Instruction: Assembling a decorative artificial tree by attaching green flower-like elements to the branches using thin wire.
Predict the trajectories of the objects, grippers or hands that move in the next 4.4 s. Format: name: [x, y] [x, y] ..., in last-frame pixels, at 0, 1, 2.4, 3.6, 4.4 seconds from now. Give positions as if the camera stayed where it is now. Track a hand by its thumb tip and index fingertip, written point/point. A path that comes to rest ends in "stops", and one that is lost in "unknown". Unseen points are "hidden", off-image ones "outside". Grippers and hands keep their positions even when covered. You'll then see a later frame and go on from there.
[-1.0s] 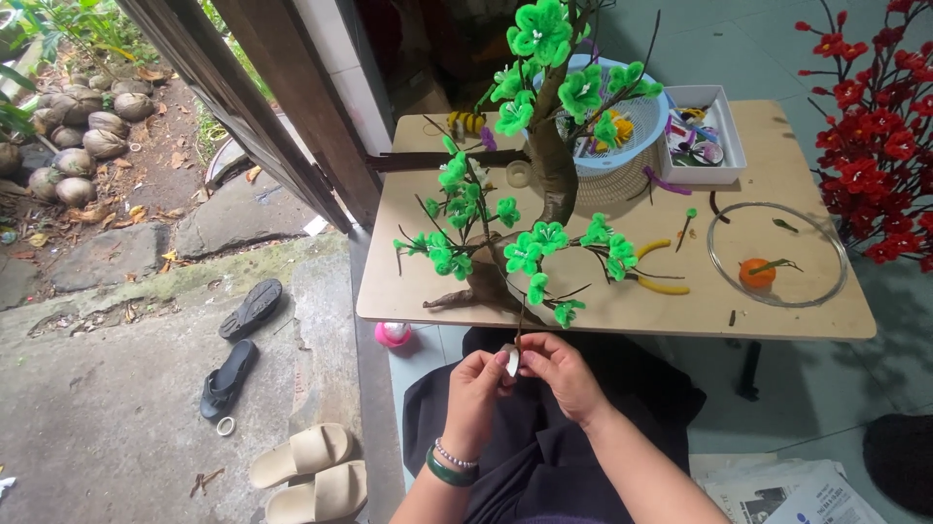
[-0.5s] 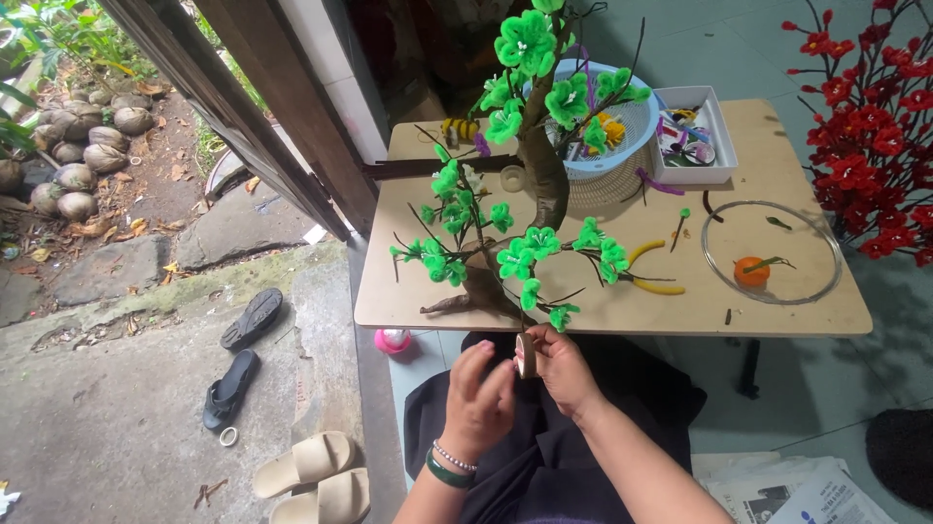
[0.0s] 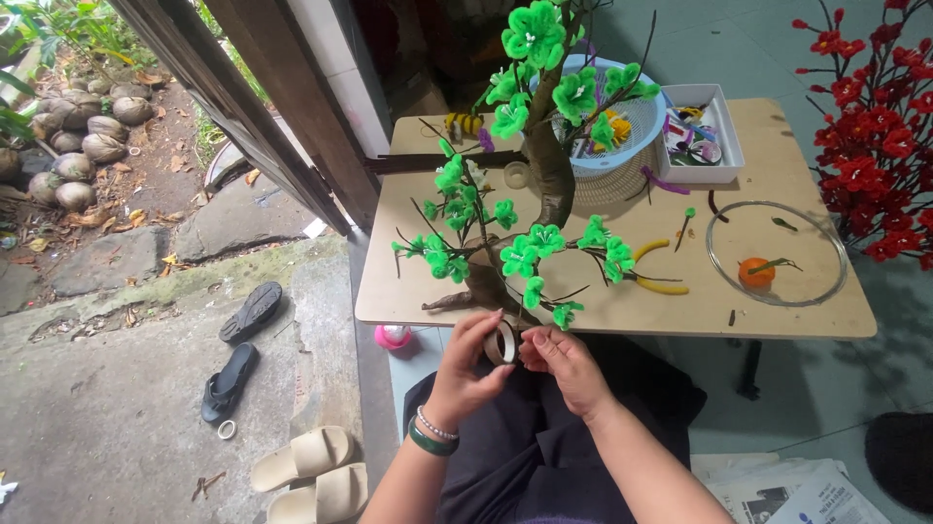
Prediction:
roll of brown floral tape: [500, 344] [493, 334] [553, 381] [520, 351] [538, 347]
left hand: [515, 366]/[500, 317] [480, 350]/[475, 297] [521, 359]/[521, 345] [531, 378]/[533, 368] [510, 301]/[521, 290]
right hand: [536, 335]/[523, 338] [520, 317]/[507, 312] [575, 369]/[554, 367] [537, 369]/[528, 357] [531, 373]/[528, 372]

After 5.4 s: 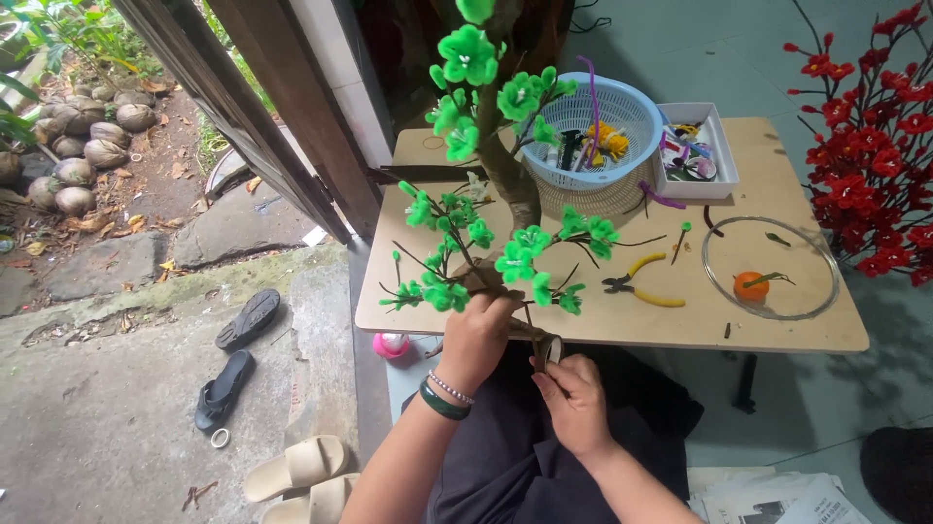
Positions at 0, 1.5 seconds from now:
artificial tree with green flowers: [522, 196] [482, 196]
roll of brown floral tape: [548, 352] [578, 332]
right hand: [534, 378]/[532, 365] [567, 354]/[563, 349]

